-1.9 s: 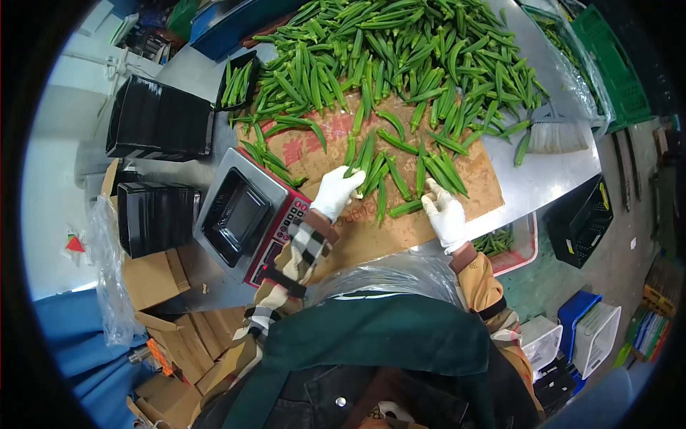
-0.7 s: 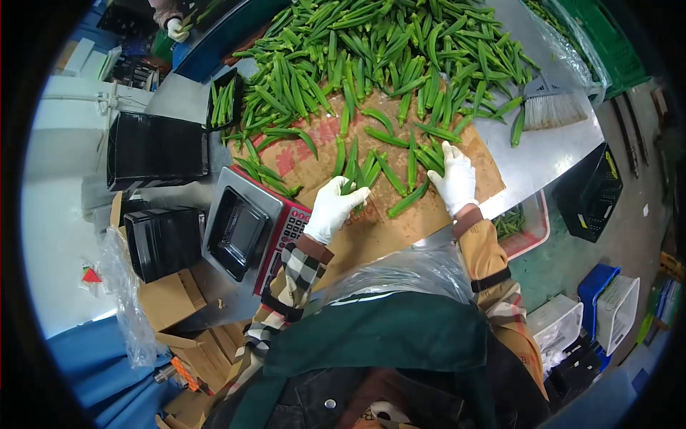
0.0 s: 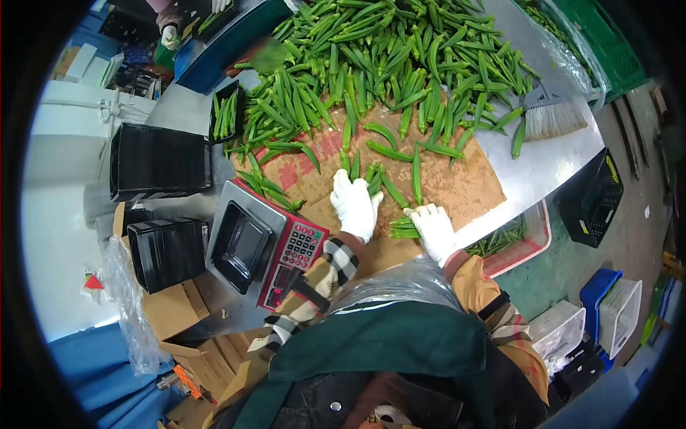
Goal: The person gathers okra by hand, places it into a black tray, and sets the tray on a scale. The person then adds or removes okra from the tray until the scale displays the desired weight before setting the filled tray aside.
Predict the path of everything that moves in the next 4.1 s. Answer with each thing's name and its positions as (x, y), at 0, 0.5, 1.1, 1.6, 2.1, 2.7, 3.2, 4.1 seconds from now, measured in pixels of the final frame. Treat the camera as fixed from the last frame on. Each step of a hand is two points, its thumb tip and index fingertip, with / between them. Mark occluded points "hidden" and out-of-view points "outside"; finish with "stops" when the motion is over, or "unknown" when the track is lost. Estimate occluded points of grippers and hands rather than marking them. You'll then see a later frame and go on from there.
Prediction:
bunch of okra pods: (406, 227) (409, 169) (382, 201) (377, 189) (358, 190) (322, 212) (215, 111) (215, 111)
okra pod: hidden hidden hidden hidden hidden hidden (278, 235) (379, 234)
left hand: (373, 193)/(360, 185) (364, 191)/(343, 160) (367, 213)/(380, 199) (361, 209)/(359, 185) (320, 224)/(325, 194) (260, 254)/(263, 230) (178, 252)/(187, 237) (205, 291)/(211, 282)
right hand: (419, 223)/(408, 209) (412, 189)/(420, 168) (387, 213)/(385, 196) (385, 204)/(392, 183) (342, 217)/(345, 191) (286, 248)/(284, 233) (259, 240)/(262, 232) (362, 235)/(363, 231)

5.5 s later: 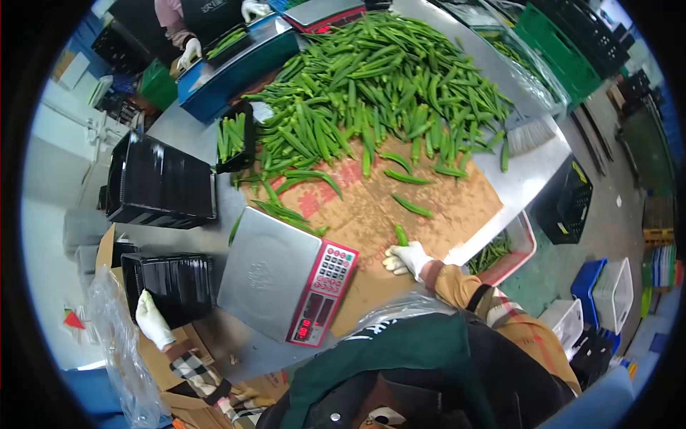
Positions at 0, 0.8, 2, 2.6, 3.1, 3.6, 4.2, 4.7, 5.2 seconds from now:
okra pod: (402, 237) (405, 230) (467, 164) hidden hidden hidden hidden hidden hidden
bunch of okra pods: hidden hidden hidden (486, 154) (468, 139) (439, 162) (445, 199) (414, 192) (453, 179)
left hand: (144, 290)/(144, 287) (290, 299)/(288, 289) (429, 122)/(420, 115) (430, 130)/(425, 127) (420, 127)/(411, 128) (433, 152)/(430, 147) (364, 193)/(364, 193) (387, 194)/(379, 185) (421, 211)/(421, 208)
right hand: (390, 247)/(387, 253) (401, 237)/(400, 235) (463, 169)/(471, 159) (483, 154)/(489, 145) (466, 140)/(477, 131) (437, 163)/(437, 153) (452, 203)/(451, 187) (426, 201)/(425, 182) (459, 187)/(463, 172)

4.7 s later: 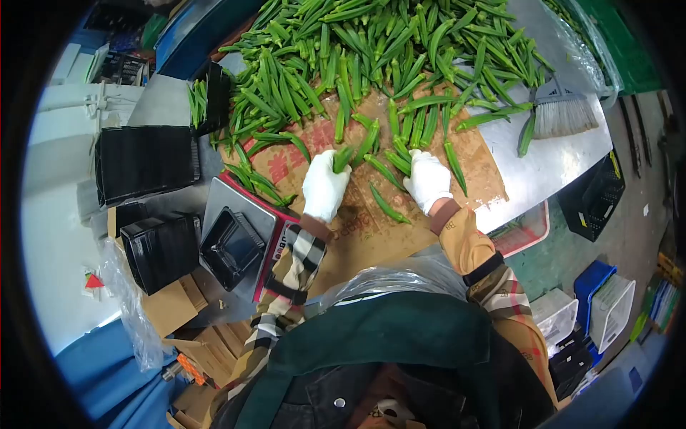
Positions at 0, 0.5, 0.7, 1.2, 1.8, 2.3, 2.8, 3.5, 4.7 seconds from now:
black plastic tray: (232, 249) (232, 249) (232, 249) (232, 249) (232, 249) (232, 249) (232, 249) (231, 246) (204, 103)
bunch of okra pods: (401, 160) (453, 150) (458, 151) (440, 185) (402, 193) (287, 210) (198, 104) stops
left hand: (353, 171)/(345, 158) (390, 197)/(392, 193) (389, 176)/(393, 170) (393, 201)/(392, 190) (382, 222)/(384, 211) (228, 270)/(232, 248) (170, 265)/(178, 244) (211, 276)/(214, 270) (138, 260)/(146, 263)
right hand: (408, 178)/(411, 154) (454, 167)/(463, 150) (453, 171)/(461, 158) (429, 204)/(423, 191) (404, 219)/(409, 198) (251, 262)/(249, 244) (238, 258)/(243, 245) (378, 214)/(376, 208) (371, 218)/(374, 216)

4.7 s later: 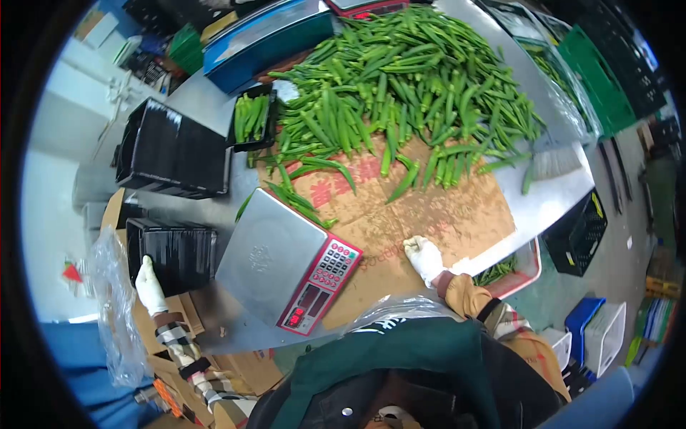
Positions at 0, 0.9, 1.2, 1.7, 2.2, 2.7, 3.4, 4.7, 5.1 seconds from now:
bunch of okra pods: hidden hidden hidden (383, 172) (373, 161) (402, 161) (439, 158) (278, 235) (264, 257)
left hand: (146, 257)/(152, 263) (312, 202)/(312, 190) (393, 137)/(385, 137) (402, 171)/(394, 162) (387, 160)/(376, 156) (420, 165)/(406, 156) (462, 170)/(436, 137) (289, 268)/(274, 217) (221, 274)/(211, 244)
right hand: (406, 246)/(407, 245) (467, 181)/(470, 177) (466, 153)/(479, 150) (469, 177)/(478, 155) (463, 175)/(466, 166) (452, 152)/(452, 145) (516, 180)/(521, 171) (281, 257)/(275, 248) (349, 236)/(338, 238)

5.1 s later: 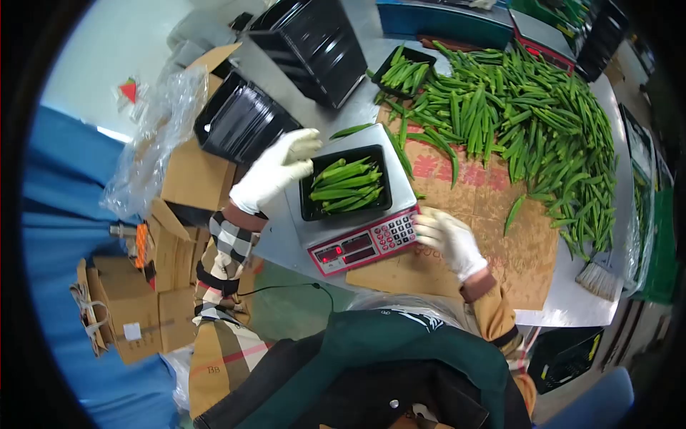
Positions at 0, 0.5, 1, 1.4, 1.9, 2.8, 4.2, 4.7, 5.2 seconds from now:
black plastic tray: (345, 182) (345, 182) (339, 183) (338, 185) (332, 179) (332, 179) (332, 179) (332, 179) (357, 190)
okra pod: hidden hidden hidden hidden (325, 167) (433, 248) (469, 261) stops
left hand: (308, 168)/(316, 136) (280, 186)/(282, 177) (306, 192)/(303, 182) (304, 187)/(302, 183) (306, 187)/(305, 172) (377, 222)/(377, 202) (272, 176)/(270, 169) (278, 171)/(278, 163) (326, 192)/(322, 181)
right hand: (440, 217)/(425, 213) (469, 257)/(469, 254) (509, 223)/(516, 220) (506, 221)/(515, 221) (507, 223)/(516, 221) (429, 230)/(419, 226) (465, 244)/(458, 251) stops

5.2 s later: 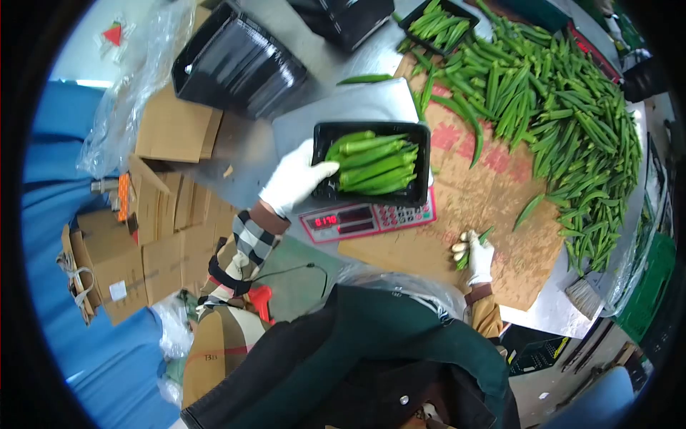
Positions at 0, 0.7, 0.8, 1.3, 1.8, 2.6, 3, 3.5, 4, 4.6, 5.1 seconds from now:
black plastic tray: (371, 163) (442, 18) stops
black plastic tray: hidden hidden hidden hidden (365, 144) (332, 153) stops
okra pod: (473, 249) (471, 249) (471, 249) (471, 248) (505, 224) hidden hidden hidden hidden hidden hidden
bunch of okra pods: hidden hidden hidden hidden hidden (526, 102) (544, 225) (539, 287) (544, 275) (534, 278) (544, 289)
small handful of okra pods: hidden hidden hidden hidden hidden hidden hidden (511, 238) (504, 228) (510, 228) (526, 241)
left hand: (331, 158)/(328, 141) (408, 27)/(391, 13) (349, 10)/outside (193, 60)/(196, 55) (385, 197)/(385, 182) (527, 118)/(518, 80) (540, 236)/(552, 207) (493, 249)/(503, 232) (505, 227)/(506, 215) (501, 227)/(513, 215) (521, 244)/(527, 234)
right hand: (472, 230)/(463, 237) (470, 231)/(463, 238) (470, 231)/(463, 238) (470, 232)/(462, 238) (505, 205)/(495, 209) (510, 119)/(527, 110) (531, 234)/(537, 224) (530, 286)/(542, 275) (535, 279)/(540, 275) (520, 294)/(528, 288) (531, 296)/(543, 287)

